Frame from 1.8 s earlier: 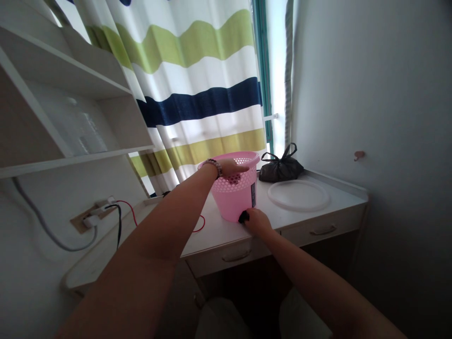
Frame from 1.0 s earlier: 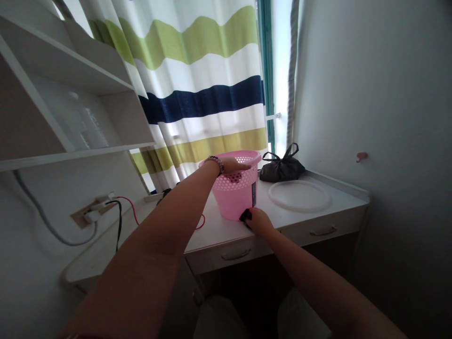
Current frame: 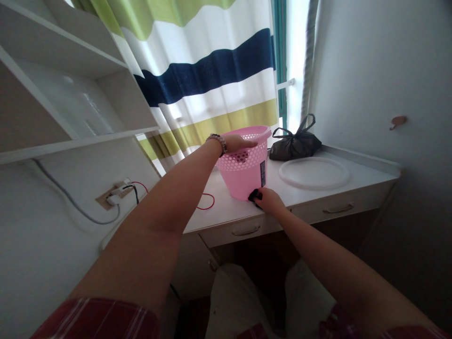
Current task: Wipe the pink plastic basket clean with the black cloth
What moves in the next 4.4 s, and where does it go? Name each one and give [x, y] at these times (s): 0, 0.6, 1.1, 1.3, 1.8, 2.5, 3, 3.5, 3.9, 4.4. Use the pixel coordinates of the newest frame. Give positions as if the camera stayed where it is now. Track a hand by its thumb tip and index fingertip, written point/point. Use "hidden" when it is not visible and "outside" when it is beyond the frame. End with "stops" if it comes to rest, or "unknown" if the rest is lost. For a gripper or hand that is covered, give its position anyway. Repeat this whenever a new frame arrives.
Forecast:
black cloth: [254, 196] [256, 196] [255, 194] [256, 179] [250, 175] [251, 188] [243, 161] [241, 180] [237, 183] [223, 190]
pink plastic basket: [244, 166] [245, 165] [245, 163] [243, 162] [242, 158] [239, 154] stops
right hand: [257, 199]/[258, 196] [256, 199]/[258, 196] [256, 196]/[258, 195] [254, 179]/[257, 179] [249, 175]/[252, 175] [251, 189]/[254, 188] [240, 154]/[244, 155] [243, 183]/[243, 175] [239, 185]/[240, 164] [224, 182]/[239, 161]

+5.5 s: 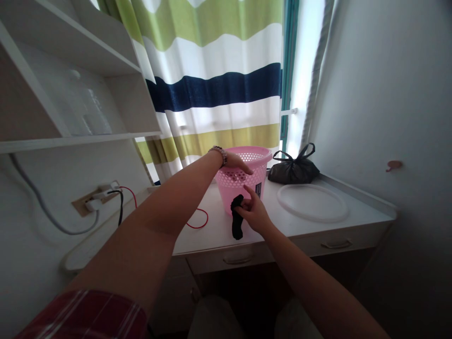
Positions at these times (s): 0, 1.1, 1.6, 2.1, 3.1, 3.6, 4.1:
black cloth: [237, 216] [255, 183] [252, 214] [260, 180] [260, 183] [250, 225] [255, 181]
pink plastic basket: [243, 181] [242, 182] [244, 181] [242, 182] [246, 189] stops
left hand: [248, 174]/[244, 176] [248, 168]/[243, 171] [250, 173]/[246, 181] [249, 173]/[245, 177] [263, 172]/[252, 180] [262, 174]/[249, 182] [260, 173]/[247, 180]
right hand: [238, 209]/[245, 187] [255, 176]/[262, 173] [250, 212]/[254, 211] [261, 177]/[264, 174] [263, 182]/[266, 175] [255, 228]/[254, 222] [258, 187]/[262, 180]

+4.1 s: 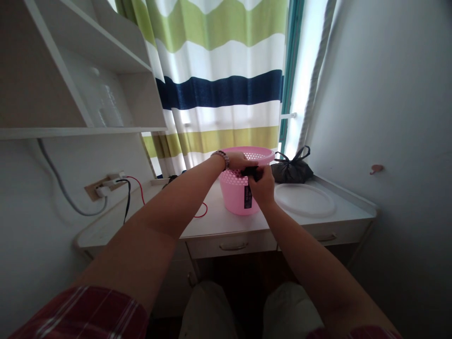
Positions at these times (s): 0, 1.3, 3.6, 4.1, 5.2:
black cloth: [251, 172] [244, 180] [253, 172] [244, 210] [243, 210]
right hand: [253, 178]/[257, 172] [248, 184]/[248, 180] [257, 175]/[256, 173] [248, 215]/[248, 212] [247, 211]/[248, 212]

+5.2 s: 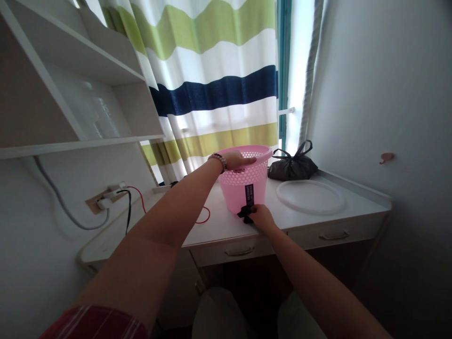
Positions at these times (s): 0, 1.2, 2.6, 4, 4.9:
black cloth: [246, 213] [251, 213] [252, 212] [250, 193] [251, 211]
left hand: [256, 161]/[241, 170] [255, 162]/[242, 170] [253, 170]/[245, 172] [253, 169]/[245, 171] [256, 167]/[246, 171]
right hand: [250, 214]/[251, 214] [254, 214]/[251, 213] [255, 215]/[252, 213] [253, 191]/[253, 191] [253, 215]/[253, 211]

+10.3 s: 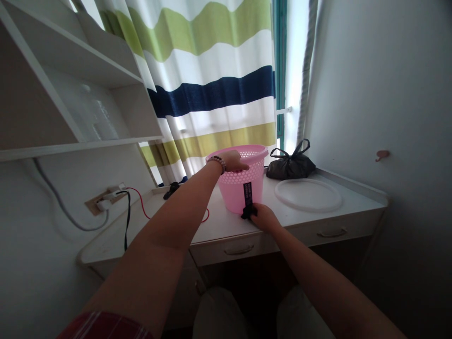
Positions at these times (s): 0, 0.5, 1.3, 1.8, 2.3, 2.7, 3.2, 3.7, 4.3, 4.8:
black cloth: [249, 212] [249, 211] [249, 212] [249, 211] [250, 212] [249, 212] [249, 212] [249, 208] [244, 189] [248, 204]
right hand: [252, 215]/[252, 212] [251, 214]/[251, 212] [251, 214]/[251, 212] [252, 214]/[251, 212] [252, 215]/[251, 212] [252, 216]/[252, 213] [252, 216]/[252, 212] [251, 210]/[249, 207] [247, 189]/[247, 187] [251, 204]/[250, 201]

